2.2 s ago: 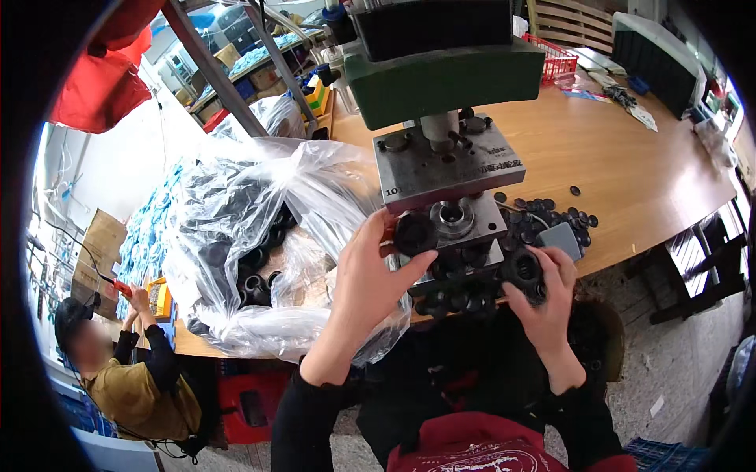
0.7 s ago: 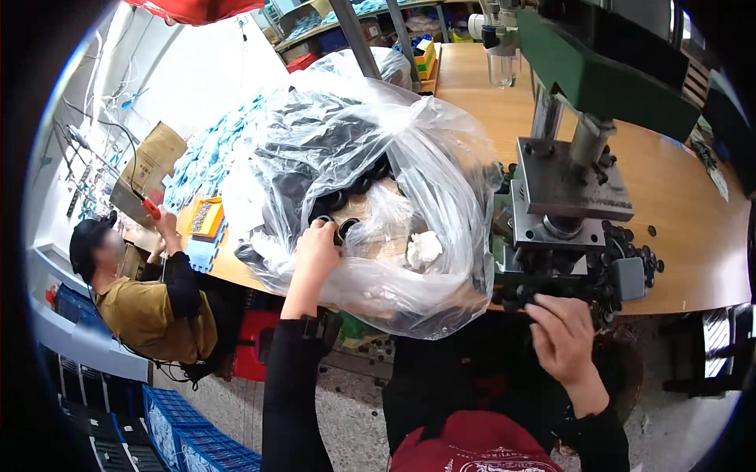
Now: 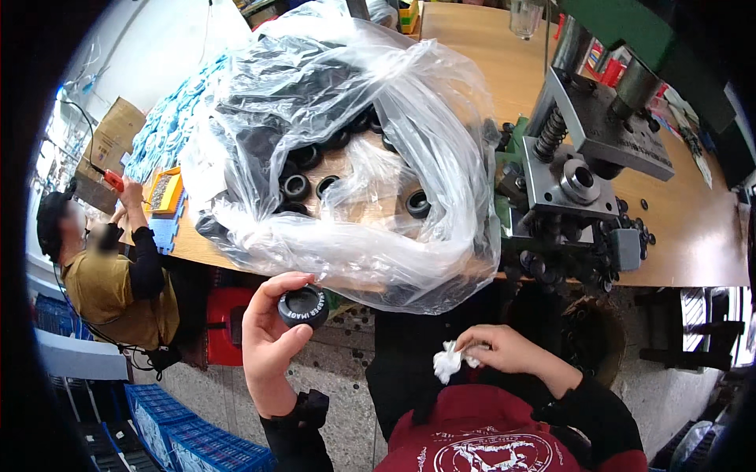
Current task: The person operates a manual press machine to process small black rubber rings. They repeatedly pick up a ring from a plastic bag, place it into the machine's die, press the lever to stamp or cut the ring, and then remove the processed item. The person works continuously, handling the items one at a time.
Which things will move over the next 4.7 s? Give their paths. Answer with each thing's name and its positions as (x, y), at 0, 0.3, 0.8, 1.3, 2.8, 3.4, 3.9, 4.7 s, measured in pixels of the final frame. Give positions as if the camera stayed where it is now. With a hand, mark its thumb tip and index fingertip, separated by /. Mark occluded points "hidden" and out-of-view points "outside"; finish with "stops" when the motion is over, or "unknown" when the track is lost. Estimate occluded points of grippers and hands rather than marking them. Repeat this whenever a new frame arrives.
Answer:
black rubber ring with white lettering: (302, 307) (332, 315) (403, 259) (467, 219) (553, 184) (557, 185) (597, 237) hidden
crumpled white tissue: (449, 361) (467, 292) hidden hidden hidden hidden hidden hidden
black rubber ring: (418, 204) (418, 204) (418, 204) hidden (420, 200) (424, 194) (540, 176) (575, 178)
left hand: (309, 327)/(298, 277) (357, 344)/(345, 288) (439, 290)/(419, 225) (541, 245)/(520, 181) (427, 205)/(421, 184) (435, 220)/(413, 171) (550, 204)/(529, 159) (559, 199)/(541, 162)
right hand: (470, 351)/(460, 347) (477, 300)/(473, 285) (491, 347)/(482, 341) (585, 198)/(603, 180) (615, 251)/(624, 239) (573, 192)/(599, 173) (596, 234)/(627, 206) (612, 250)/(623, 238)

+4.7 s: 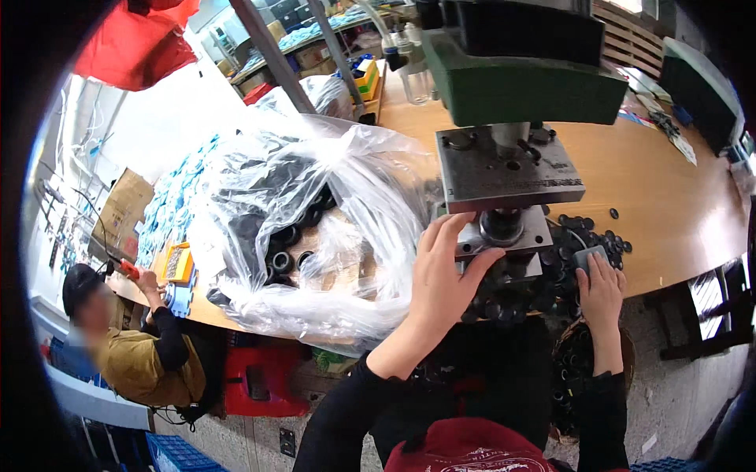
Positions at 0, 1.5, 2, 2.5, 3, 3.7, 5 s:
black rubber ring: hidden (502, 219) (504, 225) (504, 225) (518, 223) hidden hidden
black rubber ring: hidden hidden hidden (285, 255) (428, 247) (493, 216) (511, 217)
left hand: (487, 246)/(463, 217) (510, 236)/(492, 203) (417, 246)/(401, 229) (296, 260)/(279, 248) (431, 274)/(415, 222) (511, 237)/(489, 206) (356, 276)/(338, 234)
right hand: (583, 273)/(596, 257) (592, 356)/(619, 333) (586, 273)/(597, 256) (547, 275)/(561, 251) (501, 244)/(528, 212) (602, 313)/(620, 290) (494, 224)/(518, 201)

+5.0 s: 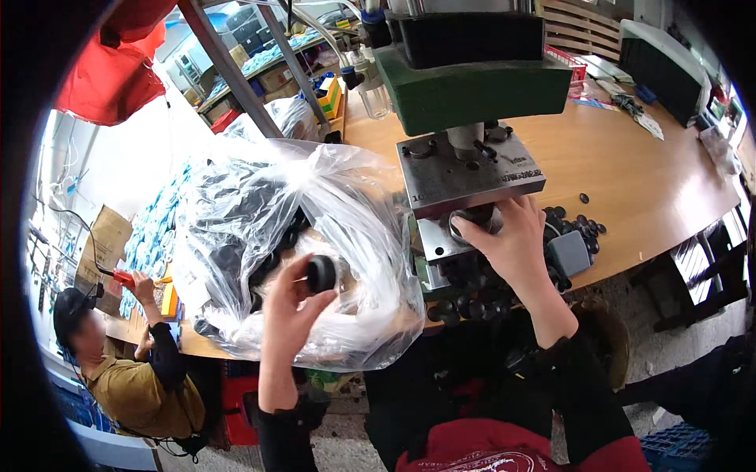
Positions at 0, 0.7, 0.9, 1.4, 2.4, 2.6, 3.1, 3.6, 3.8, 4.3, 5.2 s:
black rubber ring: (319, 274) (465, 217) (469, 220) (465, 221) (468, 217) (469, 223) (469, 223) (469, 223) (468, 219) (502, 252) hidden
black rubber ring: hidden hidden hidden hidden hidden hidden hidden hidden hidden (411, 249) (468, 220)
left hand: (333, 294)/(309, 256) (478, 232)/(455, 203) (480, 230)/(457, 206) (471, 239)/(452, 211) (474, 229)/(452, 210) (431, 257)/(412, 242) (286, 246)/(275, 240) (273, 238)/(265, 241) (288, 246)/(285, 240) (421, 274)/(395, 232) (477, 231)/(458, 203)
right hand: (459, 226)/(479, 201) (589, 326)/(610, 301) (574, 285)/(587, 258) (586, 282)/(593, 261) (566, 258)/(574, 235) (557, 260)/(566, 239) (554, 290)/(565, 264) (444, 256)/(476, 207) (431, 224)/(471, 192) (487, 270)/(513, 232) (574, 287)/(586, 263)

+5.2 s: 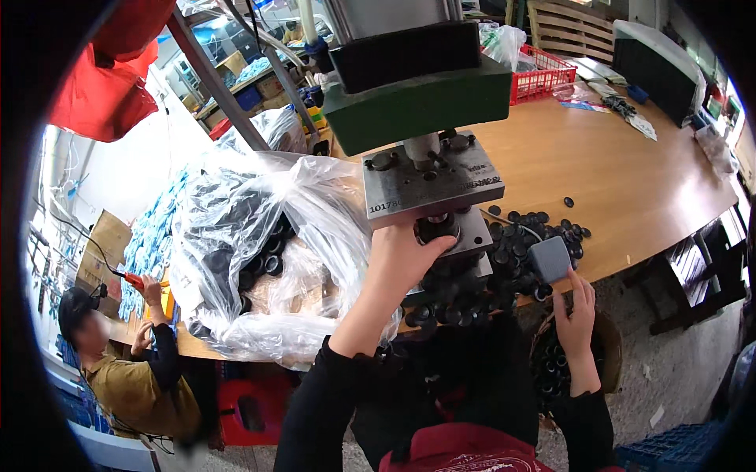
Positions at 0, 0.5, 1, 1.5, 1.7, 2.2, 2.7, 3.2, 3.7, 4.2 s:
black rubber ring: (436, 228) (433, 234) (433, 234) (442, 232) (522, 297) hidden hidden hidden hidden hidden
black rubber ring: hidden hidden (273, 257) (369, 269) (415, 237) (432, 228) (430, 235) (430, 235) (442, 227) (589, 330)
black rubber ring: hidden hidden hidden hidden hidden hidden hidden (277, 242) (326, 271) (431, 230)
left hand: (450, 239)/(431, 210) (336, 253)/(323, 242) (281, 270)/(271, 253) (376, 293)/(361, 249) (423, 259)/(403, 226) (444, 243)/(428, 213) (414, 255)/(392, 232) (288, 249)/(275, 249) (338, 291)/(322, 251) (442, 244)/(422, 216)

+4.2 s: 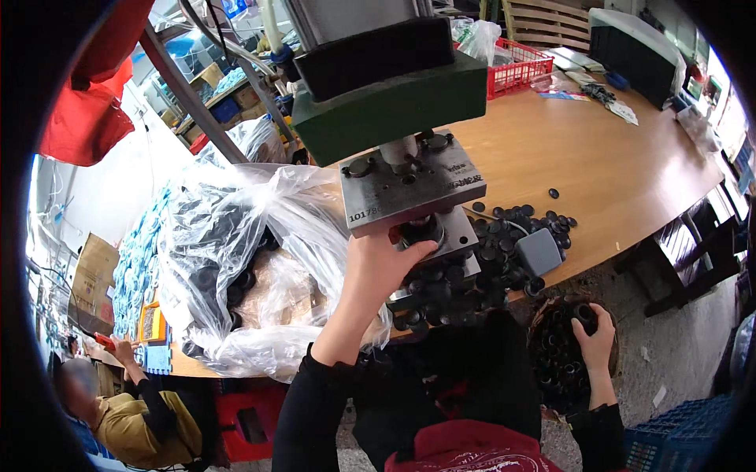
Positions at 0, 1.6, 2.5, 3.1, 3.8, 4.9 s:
black rubber ring: hidden hidden (414, 238) (420, 229) (430, 230) (446, 242)
left hand: (430, 244)/(408, 218) (263, 246)/(264, 234) (428, 254)/(406, 223) (435, 238)/(412, 223) (377, 249)/(359, 240) (384, 280)/(364, 243)
right hand: (574, 322)/(590, 305) (434, 248)/(452, 212) (570, 328)/(592, 307) (557, 277)/(569, 255) (534, 253)/(543, 236) (443, 261)/(464, 224)

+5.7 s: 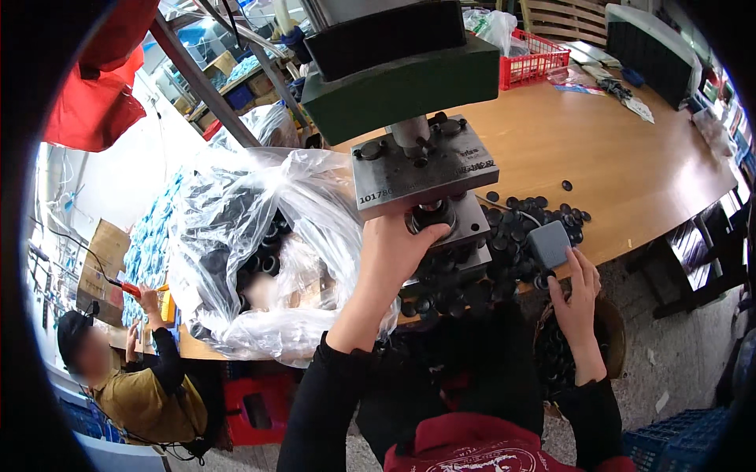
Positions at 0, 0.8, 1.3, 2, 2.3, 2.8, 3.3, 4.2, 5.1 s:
black rubber ring: (431, 215) (437, 227) (437, 227) (583, 316) hidden hidden hidden hidden hidden
black rubber ring: hidden (278, 232) (294, 235) (432, 223) (425, 218) (438, 219) (460, 223) (446, 220) hidden
black rubber ring: hidden hidden hidden hidden hidden hidden hidden (351, 275) (430, 217)
left hand: (445, 227)/(422, 201) (280, 246)/(267, 227) (300, 242)/(291, 224) (443, 234)/(423, 205) (441, 228)/(420, 210) (447, 226)/(425, 205) (304, 251)/(292, 245) (351, 300)/(338, 250) (445, 231)/(415, 203)
right hand: (555, 279)/(571, 250) (534, 265)/(540, 240) (459, 245)/(477, 205) (573, 325)/(597, 298) (572, 293)/(589, 266) (545, 257)/(554, 232) (551, 254)/(557, 237) (426, 230)/(447, 201) (552, 267)/(561, 243)

